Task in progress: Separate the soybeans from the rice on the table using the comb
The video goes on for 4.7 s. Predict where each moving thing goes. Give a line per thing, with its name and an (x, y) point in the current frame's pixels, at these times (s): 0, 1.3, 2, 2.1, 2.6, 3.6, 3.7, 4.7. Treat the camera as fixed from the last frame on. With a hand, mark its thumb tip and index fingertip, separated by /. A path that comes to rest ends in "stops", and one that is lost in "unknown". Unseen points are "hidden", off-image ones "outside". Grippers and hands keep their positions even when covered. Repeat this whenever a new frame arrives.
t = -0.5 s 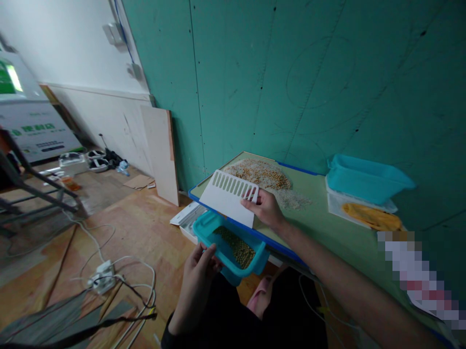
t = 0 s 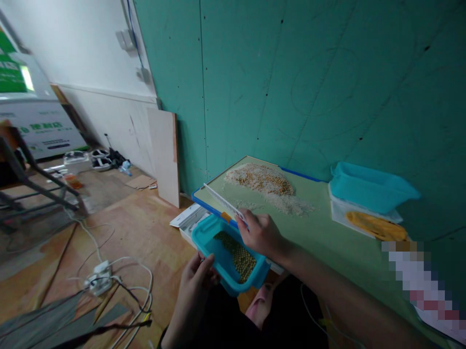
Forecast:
white slotted plastic comb: (224, 202) (228, 194) (254, 196) (261, 198) (286, 200) (274, 185) (273, 184) (259, 177)
teal plastic container with soybeans: (230, 254) (222, 259) (231, 259) (230, 259) (230, 258) (226, 251) (225, 249) (219, 239)
left hand: (214, 255)/(211, 262) (216, 258)/(213, 268) (216, 261)/(215, 265) (216, 261)/(213, 267) (216, 261)/(214, 269) (215, 258)/(213, 264) (214, 254)/(213, 260) (213, 237)/(209, 246)
right hand: (239, 219)/(236, 215) (222, 208)/(221, 203) (270, 219)/(264, 211) (276, 218)/(271, 212) (300, 211)/(298, 206) (281, 193)/(283, 185) (279, 191)/(282, 184) (268, 184)/(270, 185)

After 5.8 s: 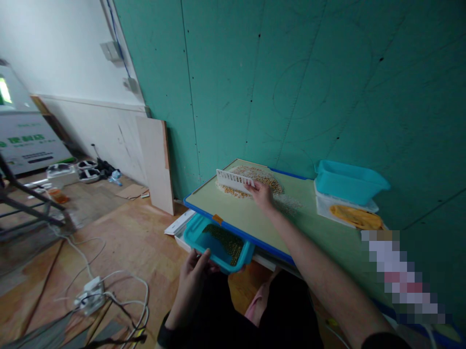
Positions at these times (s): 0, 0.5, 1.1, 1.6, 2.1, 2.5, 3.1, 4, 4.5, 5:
white slotted plastic comb: (235, 181) (235, 182) (232, 184) (231, 184) (234, 184) (231, 185) (232, 187) (228, 183) (228, 185) (228, 188)
teal plastic container with soybeans: (218, 243) (218, 244) (217, 246) (216, 246) (216, 247) (213, 249) (214, 248) (208, 248) stops
left hand: (211, 250)/(210, 256) (211, 250)/(212, 257) (207, 254)/(207, 260) (207, 255)/(208, 261) (206, 255)/(207, 260) (202, 256)/(203, 260) (203, 256)/(204, 260) (196, 253)/(197, 258) (194, 255)/(195, 259) (197, 257)/(198, 261)

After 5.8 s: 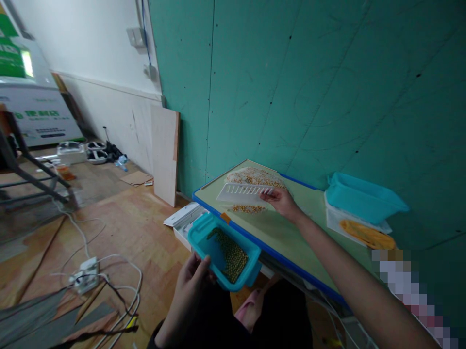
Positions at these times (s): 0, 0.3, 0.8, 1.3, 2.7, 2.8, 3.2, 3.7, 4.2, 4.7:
white slotted plastic comb: (242, 194) (237, 195) (238, 195) (234, 197) (246, 194) (243, 196) (241, 197) (238, 199) stops
right hand: (257, 196)/(258, 196) (252, 200)/(250, 202) (250, 200)/(249, 201) (248, 202)/(246, 204) (256, 199)/(256, 202) (254, 200)/(255, 203) (252, 202)/(252, 203) (250, 204)/(250, 207) stops

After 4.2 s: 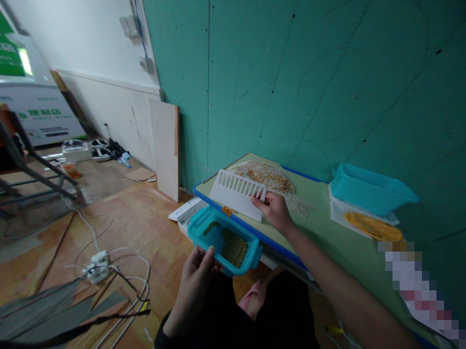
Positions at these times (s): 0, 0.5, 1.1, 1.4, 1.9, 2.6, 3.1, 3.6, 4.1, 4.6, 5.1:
white slotted plastic comb: (237, 195) (237, 195) (235, 197) (235, 197) (245, 187) (252, 186) (248, 189) (246, 189) (245, 191) (242, 196) (248, 186)
right hand: (251, 199)/(250, 200) (249, 200)/(248, 201) (248, 202)/(247, 202) (248, 202)/(247, 202) (254, 191)/(256, 192) (262, 187)/(263, 189) (258, 191)/(259, 191) (258, 191)/(259, 191) (256, 194)/(256, 193) (253, 199)/(253, 198) (258, 191)/(258, 191)

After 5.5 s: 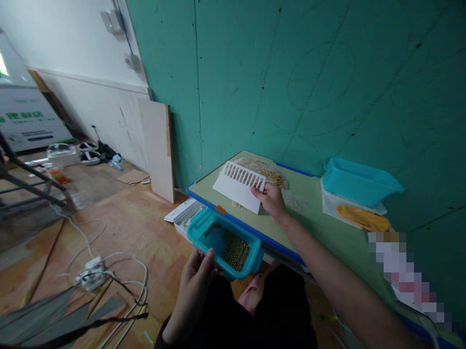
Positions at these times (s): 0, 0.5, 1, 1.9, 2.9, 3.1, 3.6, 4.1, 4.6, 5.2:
white slotted plastic comb: (239, 187) (234, 190) (232, 192) (230, 192) (227, 195) (230, 193) (251, 176) (251, 182) stops
right hand: (248, 188)/(250, 188) (245, 192)/(245, 191) (243, 194)/(244, 192) (241, 195)/(241, 193) (238, 199)/(238, 196) (240, 196)/(240, 193) (260, 179)/(261, 179) (261, 180)/(264, 181) (259, 181)/(261, 182) (264, 179)/(265, 179)

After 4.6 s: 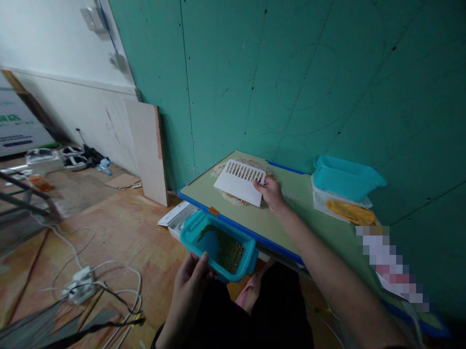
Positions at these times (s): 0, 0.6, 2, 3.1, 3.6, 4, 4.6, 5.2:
white slotted plastic comb: (240, 182) (243, 181) (243, 184) (240, 186) (262, 186) (277, 208) (274, 207) (273, 208)
teal plastic container with soybeans: (218, 246) (218, 246) (218, 245) (218, 246) (218, 249) (227, 253) stops
left hand: (207, 255)/(207, 261) (208, 255)/(208, 260) (208, 255)/(208, 260) (207, 254)/(208, 261) (210, 259)/(210, 266) (217, 260)/(215, 270) (215, 259)/(214, 268) (213, 259)/(213, 269)
right hand: (251, 181)/(253, 181) (255, 179)/(257, 178) (254, 183)/(256, 184) (251, 184)/(254, 184) (276, 187)/(278, 187) (292, 213)/(293, 213) (289, 214)/(290, 210) (288, 213)/(289, 210)

